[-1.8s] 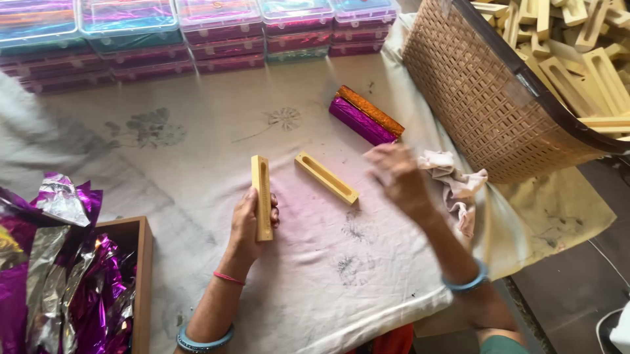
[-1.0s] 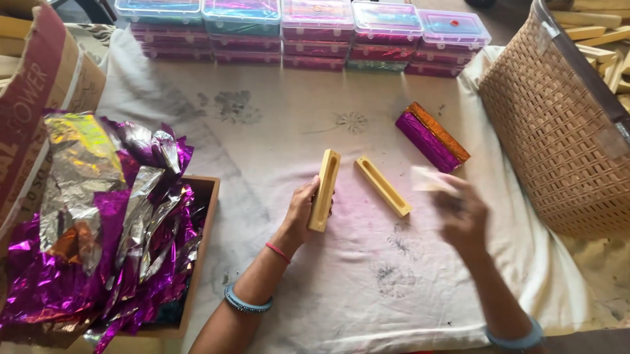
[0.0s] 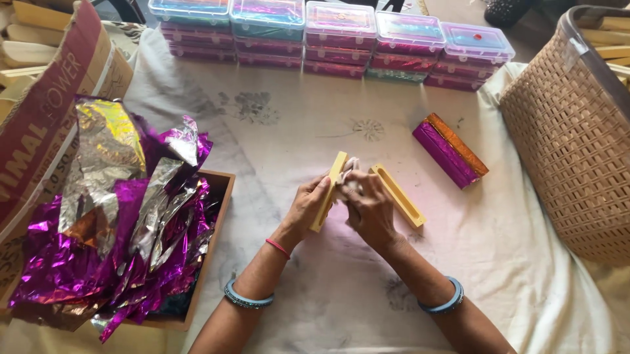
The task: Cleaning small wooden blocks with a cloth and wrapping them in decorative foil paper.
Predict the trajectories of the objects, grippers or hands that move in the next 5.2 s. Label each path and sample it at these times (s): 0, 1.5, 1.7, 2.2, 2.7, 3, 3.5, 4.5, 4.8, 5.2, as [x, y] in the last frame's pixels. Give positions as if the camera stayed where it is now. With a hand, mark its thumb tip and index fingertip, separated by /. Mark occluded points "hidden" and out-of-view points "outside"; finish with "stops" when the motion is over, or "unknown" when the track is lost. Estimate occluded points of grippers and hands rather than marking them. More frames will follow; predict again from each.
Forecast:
slotted wooden block: [328, 192] [325, 198] [323, 200] [339, 218] [308, 194] [331, 209] [329, 209] [304, 190] [321, 199] [330, 205]
pale pink cloth: [348, 177] [332, 195] [330, 194] [360, 184] [324, 222] [351, 184] [348, 191] [335, 224] [317, 214] [334, 204]
left hand: [327, 179]/[340, 173] [308, 176]/[339, 178] [303, 173]/[341, 176] [353, 200]/[360, 201] [304, 166]/[312, 171] [327, 181]/[345, 189] [331, 181]/[349, 189] [295, 165]/[306, 173] [309, 173]/[328, 172] [325, 178]/[336, 177]
right hand: [347, 196]/[340, 185] [325, 206]/[325, 196] [321, 211]/[320, 197] [368, 169]/[362, 175] [320, 212]/[321, 198] [349, 186]/[346, 171] [347, 186]/[347, 178] [324, 229]/[326, 220] [317, 221]/[318, 212] [334, 209]/[336, 201]

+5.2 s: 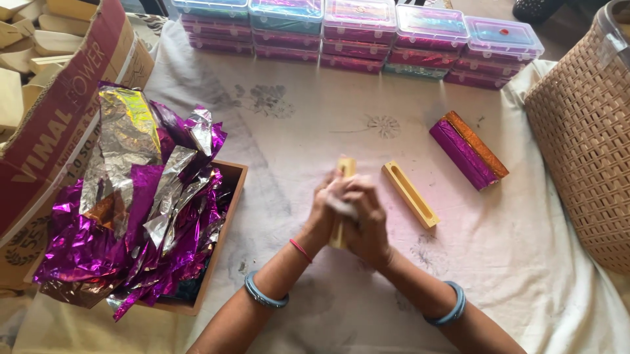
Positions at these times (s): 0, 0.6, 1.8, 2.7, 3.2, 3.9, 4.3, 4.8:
slotted wooden block: [342, 202] [346, 214] [341, 198] [338, 197] [300, 183] [332, 171] [343, 175] [349, 186]
pale pink cloth: [345, 199] [354, 183] [336, 205] [355, 189] [310, 222] [325, 208] [334, 206] [384, 181]
left hand: [337, 174]/[348, 174] [343, 181]/[367, 186] [313, 170]/[353, 183] [342, 178]/[345, 170] [285, 163]/[294, 161] [298, 164]/[334, 157] [308, 171]/[341, 165] [344, 184]/[353, 185]
right hand: [345, 204]/[347, 197] [354, 181]/[358, 169] [340, 197]/[344, 182] [349, 190]/[350, 191] [316, 224]/[310, 198] [324, 211]/[324, 193] [339, 199]/[343, 187] [391, 160]/[393, 155]

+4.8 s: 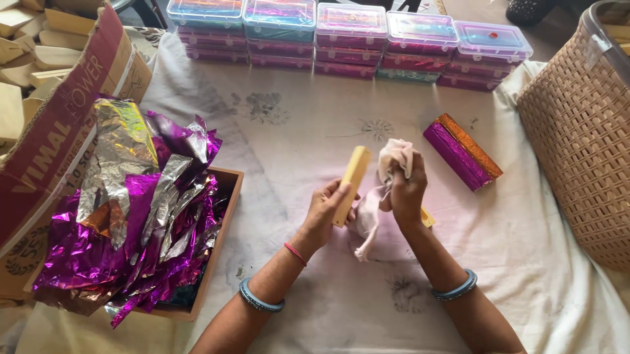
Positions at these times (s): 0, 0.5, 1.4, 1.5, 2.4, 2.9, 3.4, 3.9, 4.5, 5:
slotted wooden block: [350, 186] [317, 169] [359, 199] [355, 192] [361, 202] [348, 191] [334, 178] [350, 196] [347, 192] [332, 177]
pale pink cloth: [386, 180] [353, 232] [386, 175] [359, 185] [387, 178] [391, 176] [337, 212] [373, 184] [360, 194] [339, 218]
left hand: [346, 184]/[355, 185] [307, 166]/[320, 170] [348, 184]/[362, 202] [332, 176]/[359, 187] [365, 198]/[374, 202] [347, 182]/[360, 183] [325, 171]/[340, 182] [349, 185]/[356, 203] [344, 182]/[356, 196] [319, 166]/[335, 178]
right hand: [393, 159]/[394, 154] [356, 268]/[337, 209] [381, 173]/[389, 157] [356, 193]/[364, 176] [379, 174]/[384, 169] [393, 167]/[402, 162] [337, 215]/[332, 200] [369, 191]/[369, 178] [353, 203]/[352, 196] [336, 231]/[336, 218]

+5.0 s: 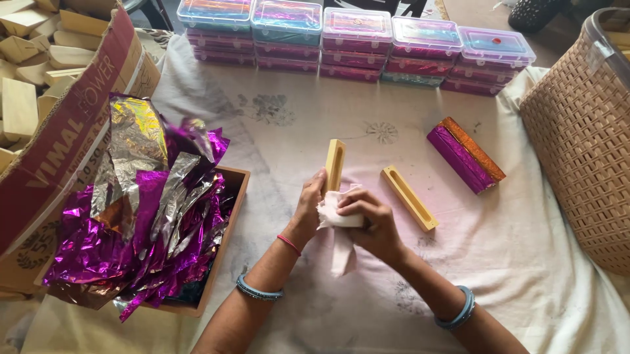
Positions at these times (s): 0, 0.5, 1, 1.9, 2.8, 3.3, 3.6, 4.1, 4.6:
slotted wooden block: [333, 179] [349, 202] [351, 204] [323, 181] [360, 214] [342, 193] [317, 187] [331, 181] [362, 186]
pale pink cloth: [340, 218] [363, 190] [364, 191] [331, 225] [400, 186] [342, 207] [317, 226] [347, 209] [395, 171]
left hand: [320, 168]/[335, 180] [334, 178]/[362, 190] [350, 186]/[363, 204] [317, 169]/[324, 162] [363, 199]/[374, 201] [340, 187]/[349, 184] [304, 173]/[302, 159] [320, 176]/[304, 168] [344, 189]/[358, 182]
right hand: [336, 232]/[337, 219] [357, 194]/[361, 179] [359, 192]/[363, 181] [332, 220]/[335, 202] [385, 173]/[382, 167] [341, 209]/[345, 191] [320, 245]/[310, 222] [338, 221]/[343, 202] [399, 168]/[401, 162]

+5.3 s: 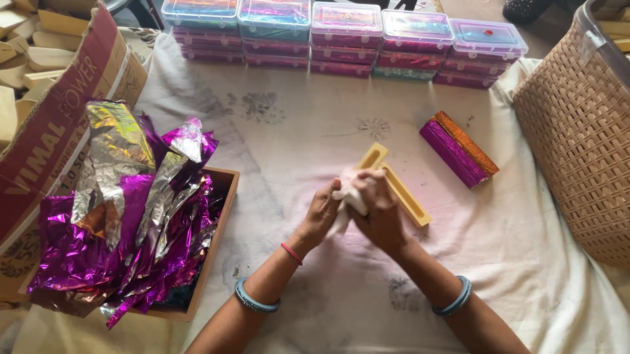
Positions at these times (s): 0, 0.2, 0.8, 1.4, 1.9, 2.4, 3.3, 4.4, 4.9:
slotted wooden block: [360, 174] [368, 186] [369, 186] [348, 173] [366, 198] [354, 177] [302, 168] stops
slotted wooden block: [404, 195] [404, 195] [404, 195] [404, 195] [404, 195] [404, 195] [397, 191] [353, 188] [362, 185]
pale pink cloth: [348, 197] [385, 172] [392, 168] [333, 212] [393, 175] [358, 191] [393, 192] [381, 180] [346, 205]
left hand: [335, 186]/[357, 182] [358, 195]/[364, 177] [362, 198]/[364, 179] [337, 179]/[349, 176] [371, 207]/[371, 204] [343, 185]/[360, 199] [351, 187]/[344, 163] [338, 183]/[350, 184] [336, 179]/[351, 183]
right hand: [345, 201]/[353, 180] [381, 176]/[391, 157] [387, 172]/[401, 155] [327, 221]/[332, 201] [391, 165]/[394, 162] [356, 189]/[365, 175] [385, 192]/[396, 165] [365, 201]/[367, 186] [346, 214]/[342, 197]

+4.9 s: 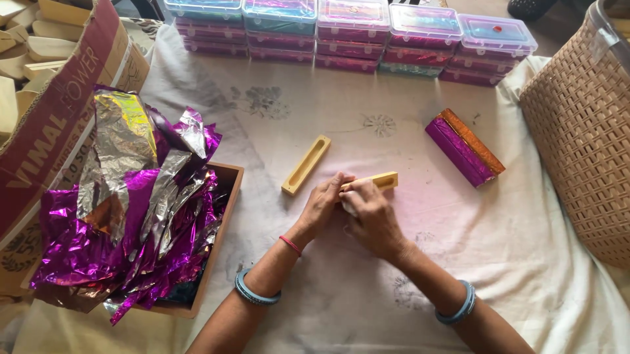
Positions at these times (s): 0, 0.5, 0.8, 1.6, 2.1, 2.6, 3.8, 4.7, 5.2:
slotted wooden block: [369, 184] [362, 185] [373, 180] [362, 181] [366, 178] [369, 175] [365, 176] [369, 178] [366, 171]
pale pink cloth: [349, 203] [385, 172] [349, 191] [387, 172] [346, 192] [373, 184] [369, 191] [369, 182] [347, 192]
left hand: [339, 176]/[354, 180] [345, 196]/[352, 165] [345, 202]/[338, 156] [350, 192]/[342, 163] [327, 169]/[353, 176] [342, 181]/[352, 184] [338, 180]/[352, 178] [342, 186]/[352, 180] [333, 177]/[345, 186]
right hand: [349, 212]/[345, 195] [383, 177]/[383, 163] [352, 204]/[344, 186] [390, 178]/[385, 162] [349, 206]/[340, 187] [378, 191]/[368, 181] [377, 198]/[365, 190] [369, 195]/[359, 183] [354, 202]/[346, 185]

